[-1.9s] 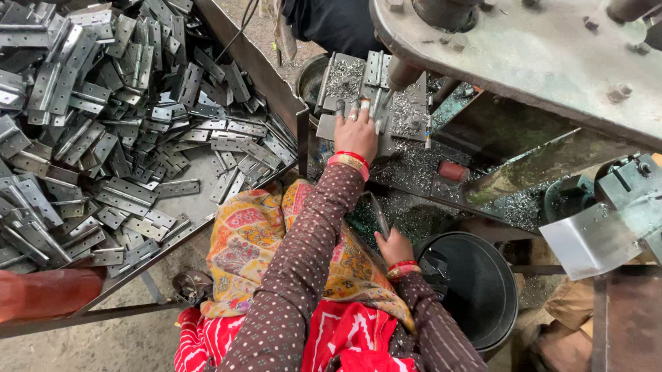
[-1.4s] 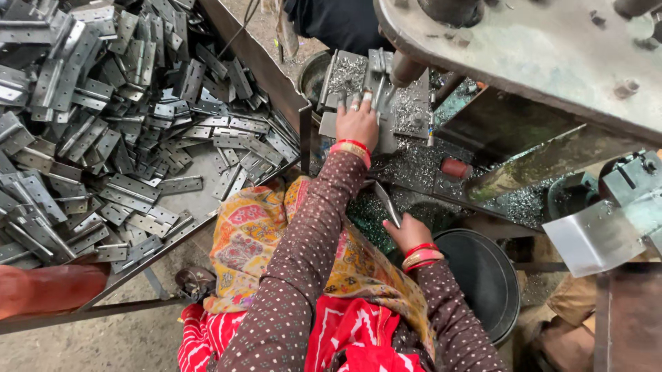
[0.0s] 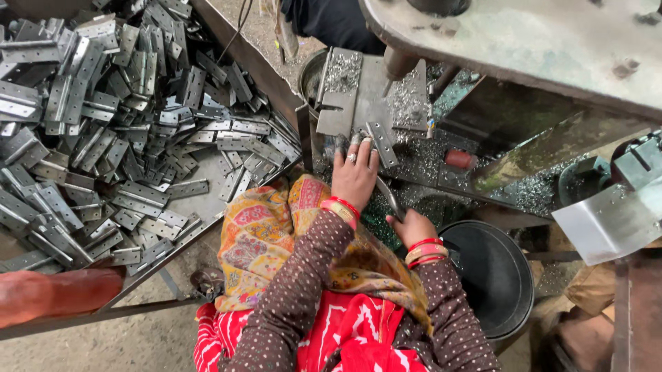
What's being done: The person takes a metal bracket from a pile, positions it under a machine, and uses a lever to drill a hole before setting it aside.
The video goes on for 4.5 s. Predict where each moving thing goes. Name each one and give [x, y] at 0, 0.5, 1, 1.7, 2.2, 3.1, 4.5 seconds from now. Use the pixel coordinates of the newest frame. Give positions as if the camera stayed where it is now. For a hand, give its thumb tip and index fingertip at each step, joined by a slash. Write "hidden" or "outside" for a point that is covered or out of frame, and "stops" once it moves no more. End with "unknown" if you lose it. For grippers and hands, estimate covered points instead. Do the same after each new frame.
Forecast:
bent metal lever handle: [389, 195] [387, 194] [385, 196] [389, 200] [384, 208] [388, 201] [396, 188]
perforated steel hinge bracket: [376, 146] [365, 113] [371, 111] [371, 106] [372, 105] [374, 82] [373, 80]
left hand: [374, 166]/[372, 153] [375, 131]/[373, 113] [376, 131]/[368, 125] [367, 132]/[366, 127] [371, 126]/[368, 123] [372, 113]/[371, 113] [171, 205]/[147, 199]
right hand: [387, 219]/[404, 221] [386, 218]/[401, 219] [386, 220]/[403, 223] [391, 224]/[407, 228] [381, 228]/[395, 233] [389, 223]/[400, 225] [400, 216]/[418, 224]

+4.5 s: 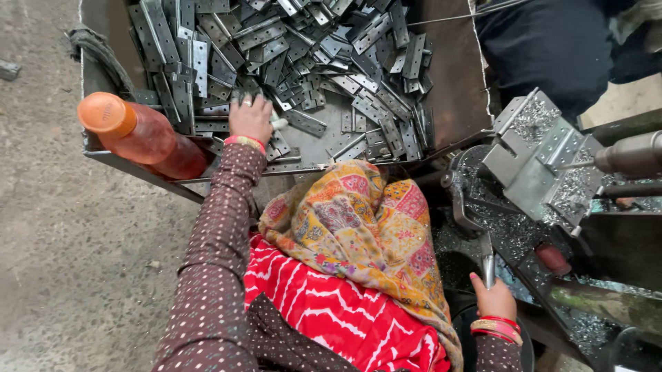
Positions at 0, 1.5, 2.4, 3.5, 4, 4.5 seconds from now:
bent metal lever handle: [485, 248] [472, 245] [468, 250] [465, 251] [446, 254] [452, 256]
perforated steel hinge bracket: [561, 151] [561, 151] [561, 151] [567, 144] [569, 143] [574, 136]
perforated steel hinge bracket: hidden [284, 143] [527, 195] [537, 174] [539, 174] [545, 166]
left hand: [286, 123]/[270, 103] [288, 154]/[292, 141] [514, 209]/[518, 194] [520, 191]/[516, 185] [518, 192]/[513, 188] [530, 183]/[521, 181]
right hand: [472, 274]/[482, 291] [461, 272]/[470, 281] [456, 272]/[466, 282] [454, 272]/[464, 284] [439, 267]/[445, 275] [441, 269]/[447, 277]

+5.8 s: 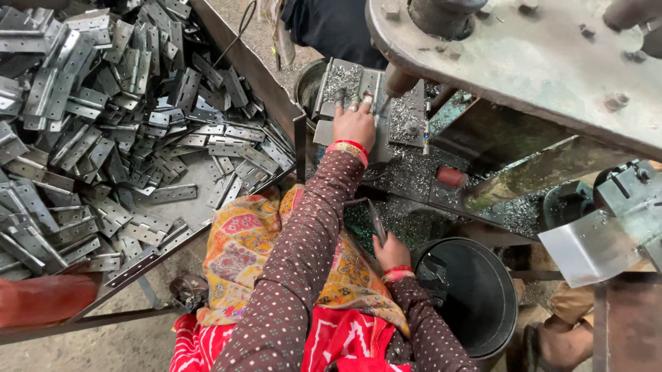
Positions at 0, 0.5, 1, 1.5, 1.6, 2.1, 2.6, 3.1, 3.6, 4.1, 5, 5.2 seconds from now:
bent metal lever handle: [375, 219] [382, 209] [381, 205] [381, 204] [381, 207] [378, 211] [377, 214] [375, 218] [382, 206] [381, 209] [376, 216] [378, 210]
perforated steel hinge bracket: [373, 93] [375, 140] [367, 122] [372, 129] [369, 123] [366, 122] [363, 122] [367, 121] [372, 114] [373, 111] [371, 90] [367, 92]
left hand: [369, 120]/[368, 124] [372, 175]/[370, 164] [376, 141]/[377, 133] [371, 151]/[366, 142] [373, 141]/[365, 134] [366, 144]/[362, 140] [364, 141]/[361, 136] [365, 141]/[362, 135] [367, 136]/[366, 132] [367, 134]/[364, 128] [368, 123]/[367, 122] [364, 129]/[365, 124]

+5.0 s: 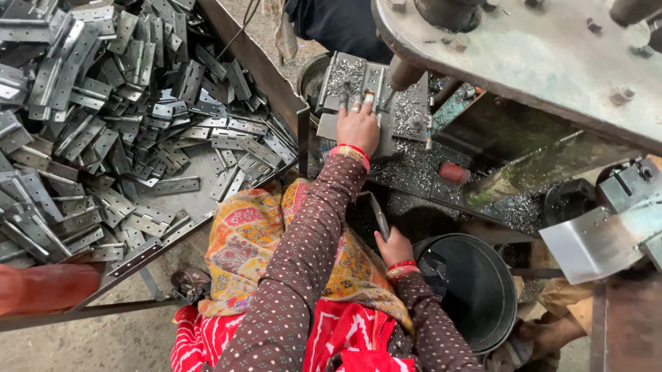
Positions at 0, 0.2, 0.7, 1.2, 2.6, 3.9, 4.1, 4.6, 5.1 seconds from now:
bent metal lever handle: [378, 214] [379, 208] [384, 189] [401, 191] [387, 201] [380, 213] [380, 211] [382, 207] [381, 214]
perforated steel hinge bracket: [376, 88] [372, 90] [383, 85] [383, 85] [383, 85] [386, 81] [386, 76] [382, 63] [387, 66]
perforated steel hinge bracket: hidden hidden hidden hidden [381, 129] [379, 118] [379, 114] [376, 99] [381, 103]
left hand: [372, 120]/[372, 119] [368, 126]/[370, 120] [183, 191]/[182, 182] [115, 144]/[90, 131] [380, 153]/[375, 140] [378, 131]/[370, 126] [376, 135]/[371, 131] [376, 120]/[373, 121] [376, 129]/[373, 127]
right hand: [377, 231]/[388, 235] [378, 230]/[390, 233] [389, 221]/[406, 232] [405, 223]/[421, 233] [386, 226]/[403, 227] [382, 230]/[393, 234] [380, 230]/[392, 233] [382, 229]/[397, 232] [378, 231]/[391, 236]

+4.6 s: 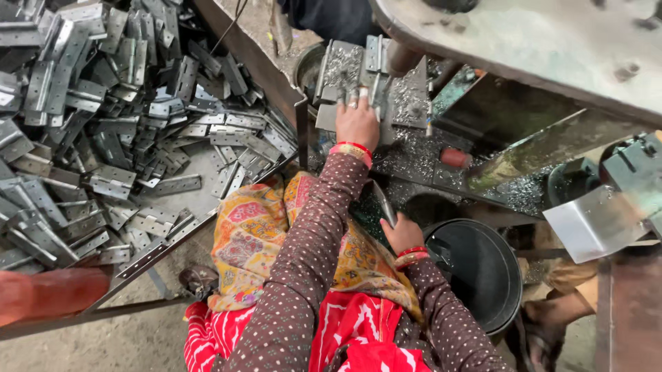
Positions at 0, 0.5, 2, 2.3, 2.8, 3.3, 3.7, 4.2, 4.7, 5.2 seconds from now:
perforated steel hinge bracket: [373, 92] [378, 96] [375, 88] [378, 91] [377, 91] [381, 91] [382, 87] [383, 79] [378, 105] [388, 115]
left hand: [374, 113]/[370, 114] [374, 122]/[371, 120] [375, 114]/[371, 115] [373, 120]/[372, 122] [374, 120]/[371, 121] [376, 124]/[372, 124] [378, 118]/[375, 118] [378, 108]/[377, 110] [380, 137]/[377, 139] [393, 133]/[392, 130]

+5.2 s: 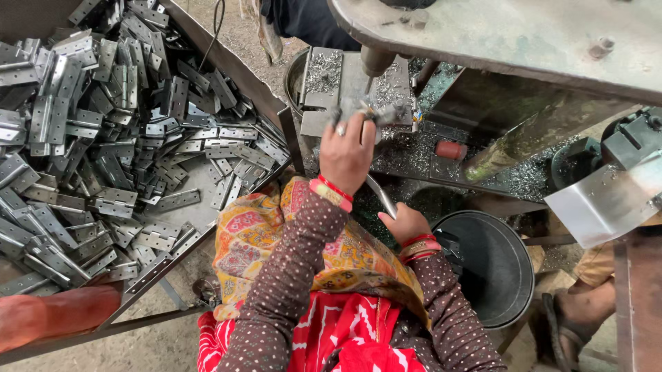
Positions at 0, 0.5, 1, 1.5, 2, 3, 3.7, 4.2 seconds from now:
bent metal lever handle: [379, 192] [376, 188] [380, 202] [382, 196] [382, 198] [379, 200] [384, 190] [361, 185]
perforated steel hinge bracket: [367, 112] [351, 117] [358, 103] [361, 98] [360, 94] [357, 72] [348, 84] [348, 84]
left hand: [368, 130]/[367, 128] [358, 140]/[346, 120] [360, 124]/[354, 117] [359, 119]/[357, 115] [355, 116]/[356, 114] [359, 113]/[359, 113] [123, 221]/[110, 214] [181, 158]/[170, 155]

